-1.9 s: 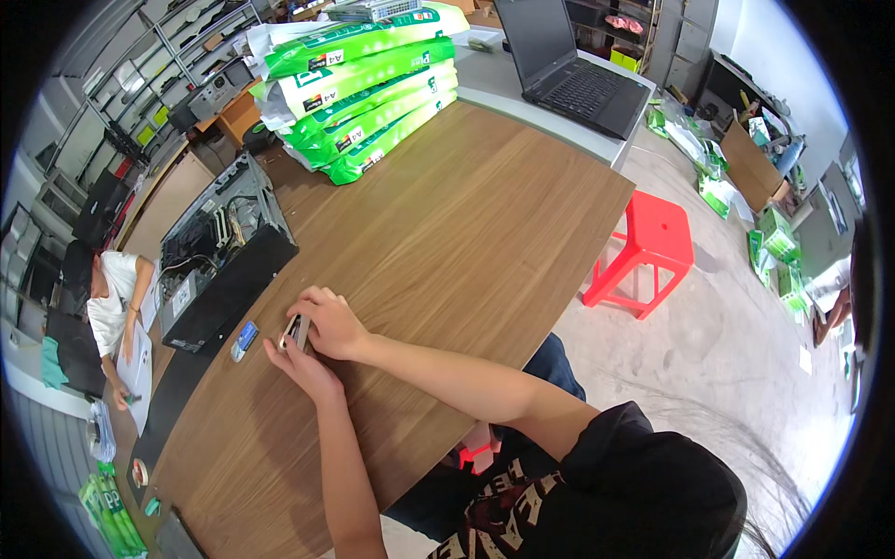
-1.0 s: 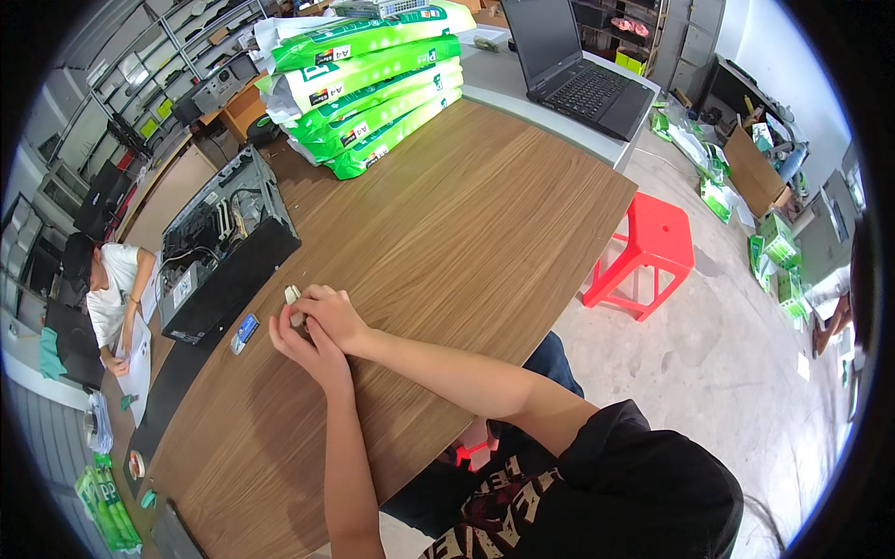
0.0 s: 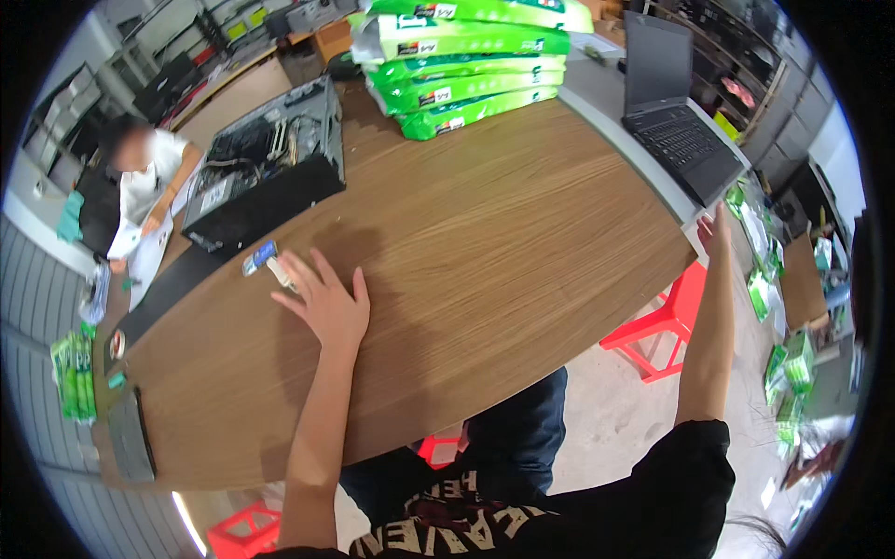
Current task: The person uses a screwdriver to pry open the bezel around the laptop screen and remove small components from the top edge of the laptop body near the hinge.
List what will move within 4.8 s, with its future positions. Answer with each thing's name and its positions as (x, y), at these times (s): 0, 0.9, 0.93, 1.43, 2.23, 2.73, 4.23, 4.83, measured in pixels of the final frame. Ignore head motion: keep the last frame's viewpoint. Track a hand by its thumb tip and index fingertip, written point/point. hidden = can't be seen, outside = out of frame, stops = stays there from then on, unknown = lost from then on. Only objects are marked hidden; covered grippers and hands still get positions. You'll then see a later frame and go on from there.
white stapler: (281, 273) (254, 286) (248, 288) (212, 316) stops
black NEC laptop: (666, 115) (666, 115) (666, 115) (662, 114) (671, 116) (672, 129) (436, 270) (419, 261)
left hand: (355, 268)/(321, 249) (315, 269)/(296, 252) (307, 270)/(288, 254) (295, 289)/(283, 268) (550, 189)/(546, 160) (618, 115)/(606, 121) (312, 286)/(311, 291) (293, 283)/(281, 277)
right hand: (720, 198)/(713, 211) (695, 183)/(698, 208) (695, 183)/(698, 209) (691, 181)/(691, 207) (695, 191)/(696, 211) (694, 201)/(680, 220) (392, 460)/(403, 477) (377, 314)/(371, 314)

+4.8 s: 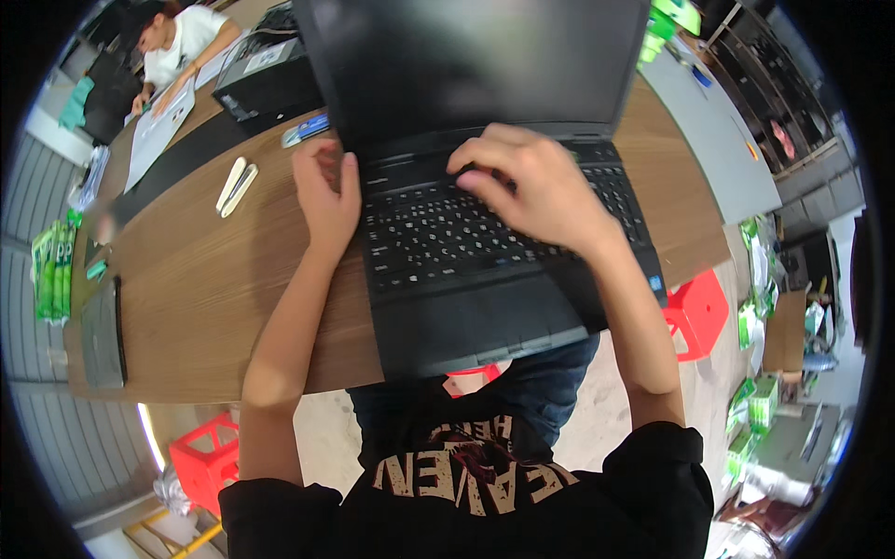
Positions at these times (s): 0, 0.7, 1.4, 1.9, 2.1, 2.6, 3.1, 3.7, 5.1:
yellow-handled screwdriver: (750, 147) (750, 147) (750, 147) (750, 147) (750, 147) (750, 147) hidden hidden (776, 176)
left hand: (349, 157)/(337, 147) (360, 176)/(362, 174) (392, 179)/(393, 198) (388, 174)/(395, 195) (389, 177)/(391, 197) (380, 176)/(387, 194) (332, 188)/(329, 177) (446, 239)/(400, 225) (565, 349)/(543, 306)
right hand: (472, 197)/(466, 195) (474, 208)/(451, 206) (450, 229)/(438, 221) (466, 217)/(444, 216) (467, 218)/(443, 218) (498, 233)/(474, 223) (606, 299)/(607, 266) (617, 309)/(606, 306) (760, 201)/(758, 198)

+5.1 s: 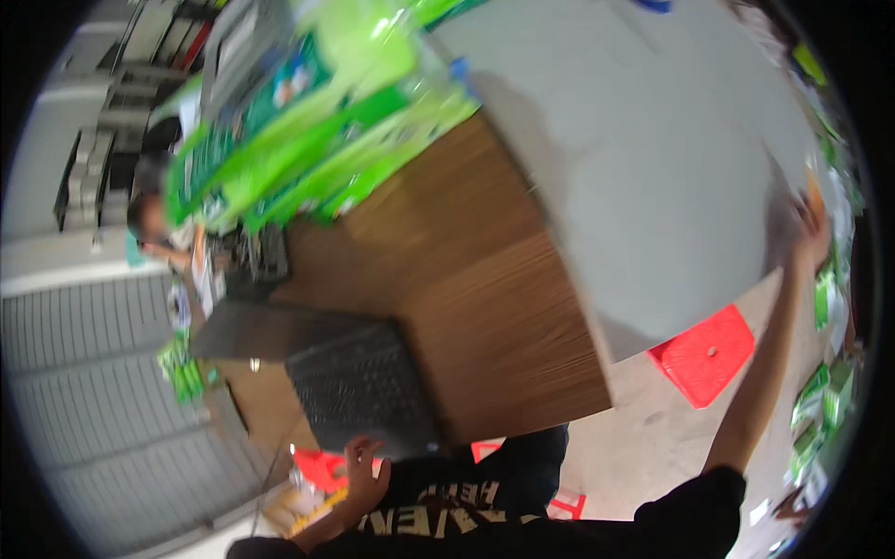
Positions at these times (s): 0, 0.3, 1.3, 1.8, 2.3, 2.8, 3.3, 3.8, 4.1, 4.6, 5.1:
black NEC laptop: (336, 356) (336, 356) (336, 356) (364, 376) (342, 394) (321, 396) (327, 383) (320, 409) (315, 419) (316, 419) (308, 430)
yellow-handled screwdriver: (812, 182) (575, 460) (482, 494) (444, 492) (411, 515) (387, 521) (392, 535) (345, 508) (340, 508) (341, 502) (334, 506)
left hand: (395, 471)/(379, 449) (378, 482)/(379, 481) (369, 455)/(370, 452) (354, 453)/(340, 448) (314, 461)/(301, 452) (295, 461)/(286, 449) (290, 459)/(282, 444) (293, 459)/(284, 444) stops
right hand: (792, 205)/(791, 193) (598, 465)/(601, 452) (541, 461)/(537, 453) (455, 443)/(480, 438) (413, 474)/(428, 480) (388, 483)/(405, 489) (388, 500)/(402, 497) (341, 474)/(351, 487) (325, 492)/(337, 499) (341, 472)/(346, 483) (341, 475)/(342, 486)

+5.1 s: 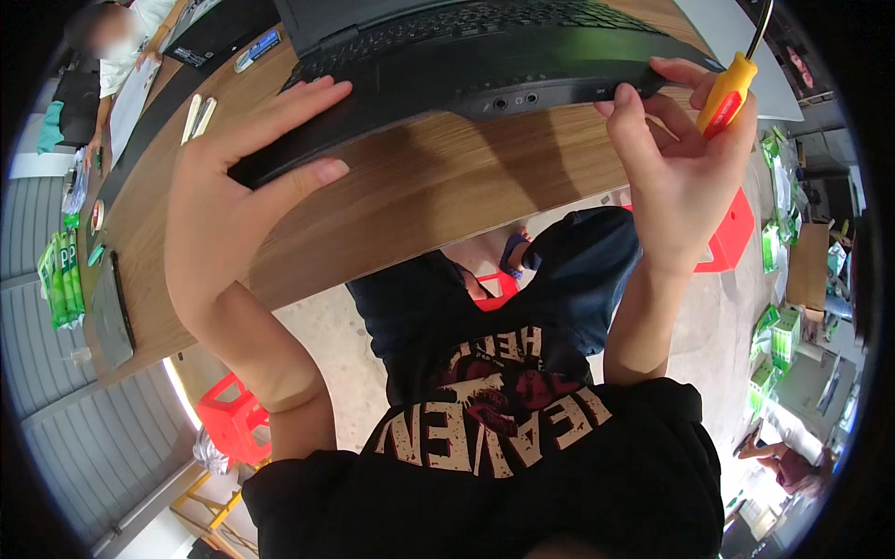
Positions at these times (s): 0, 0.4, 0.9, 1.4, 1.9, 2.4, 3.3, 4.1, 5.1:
black NEC laptop: (468, 31) (456, 44) (425, 45) (447, 52) (468, 52) (474, 46) (436, 39) stops
yellow-handled screwdriver: (741, 70) (762, 58) hidden (771, 118) (660, 219) (674, 98) outside outside (486, 2)
left hand: (331, 170)/(337, 97) (303, 133)/(319, 70) (297, 79)/(306, 28) (348, 195)/(347, 133) (415, 277)/(420, 243) (411, 110)/(414, 111) (268, 68)/(295, 75) stops
right hand: (624, 90)/(680, 75) (663, 42)/(698, 53) outside/(724, 14) (668, 128)/(697, 116) (615, 234)/(628, 222) (694, 110)/(679, 96) outside outside (453, 7)/outside

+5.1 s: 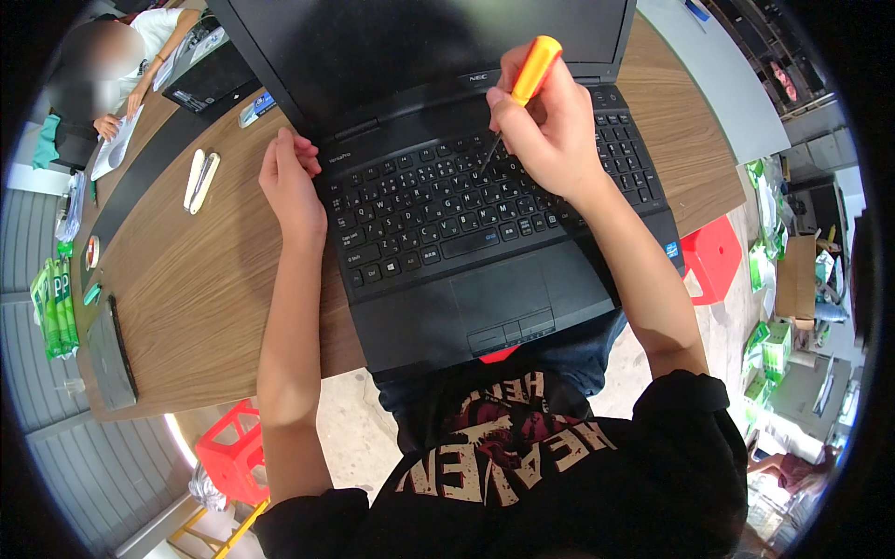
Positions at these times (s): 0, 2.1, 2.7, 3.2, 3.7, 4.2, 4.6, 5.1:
black NEC laptop: (464, 133) (483, 125) stops
yellow-handled screwdriver: (520, 95) (640, 65) (620, 66) (624, 64) (622, 64) (626, 64) (685, 62) (602, 65)
left hand: (282, 131)/(307, 145) (331, 119)/(299, 96) (323, 124)/(295, 101) (325, 123)/(298, 102) (325, 124)/(294, 99) (323, 123)/(298, 101) (293, 123)/(292, 106) (284, 127)/(310, 112)
right hand: (486, 98)/(499, 82) (613, 88)/(641, 82) (602, 91)/(617, 81) (612, 95)/(620, 80) (608, 93)/(617, 79) (607, 92)/(617, 80) (679, 47)/(660, 53) (601, 96)/(573, 47)

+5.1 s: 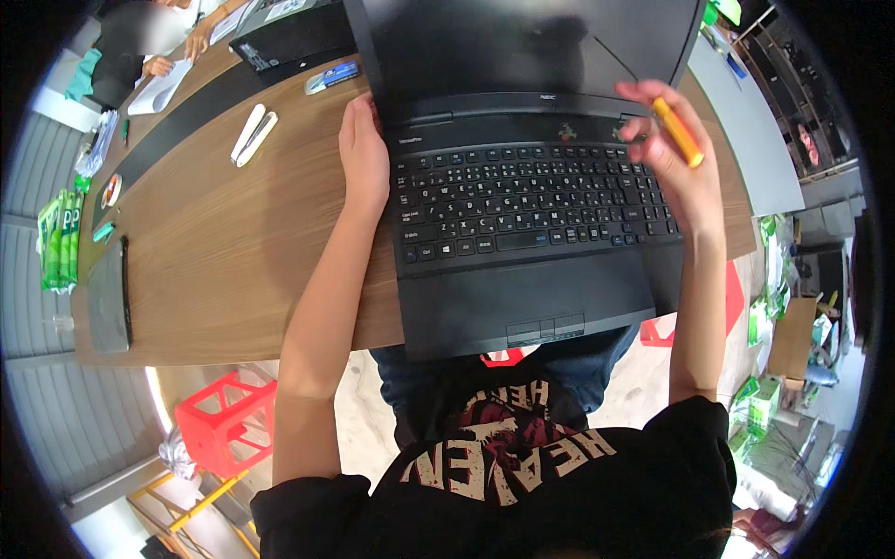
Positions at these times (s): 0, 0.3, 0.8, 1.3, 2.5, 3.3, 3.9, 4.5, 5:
yellow-handled screwdriver: (660, 108) (543, 173) (464, 154) (466, 156) (576, 191) (579, 268) (649, 221) (688, 168) (688, 170)
left hand: (355, 101)/(380, 94) (359, 99)/(385, 96) (364, 95)/(390, 107) (365, 96)/(391, 108) (397, 112)/(392, 97) (387, 117)/(368, 120) (390, 109)/(373, 94) (396, 103)/(384, 93) (397, 105)/(386, 96)
right hand: (658, 132)/(637, 88) (547, 186)/(533, 149) (467, 164)/(449, 138) (468, 167)/(448, 140) (564, 201)/(551, 166) (573, 279)/(574, 248) (651, 244)/(650, 214) (686, 172)/(686, 156) (687, 171)/(686, 158)

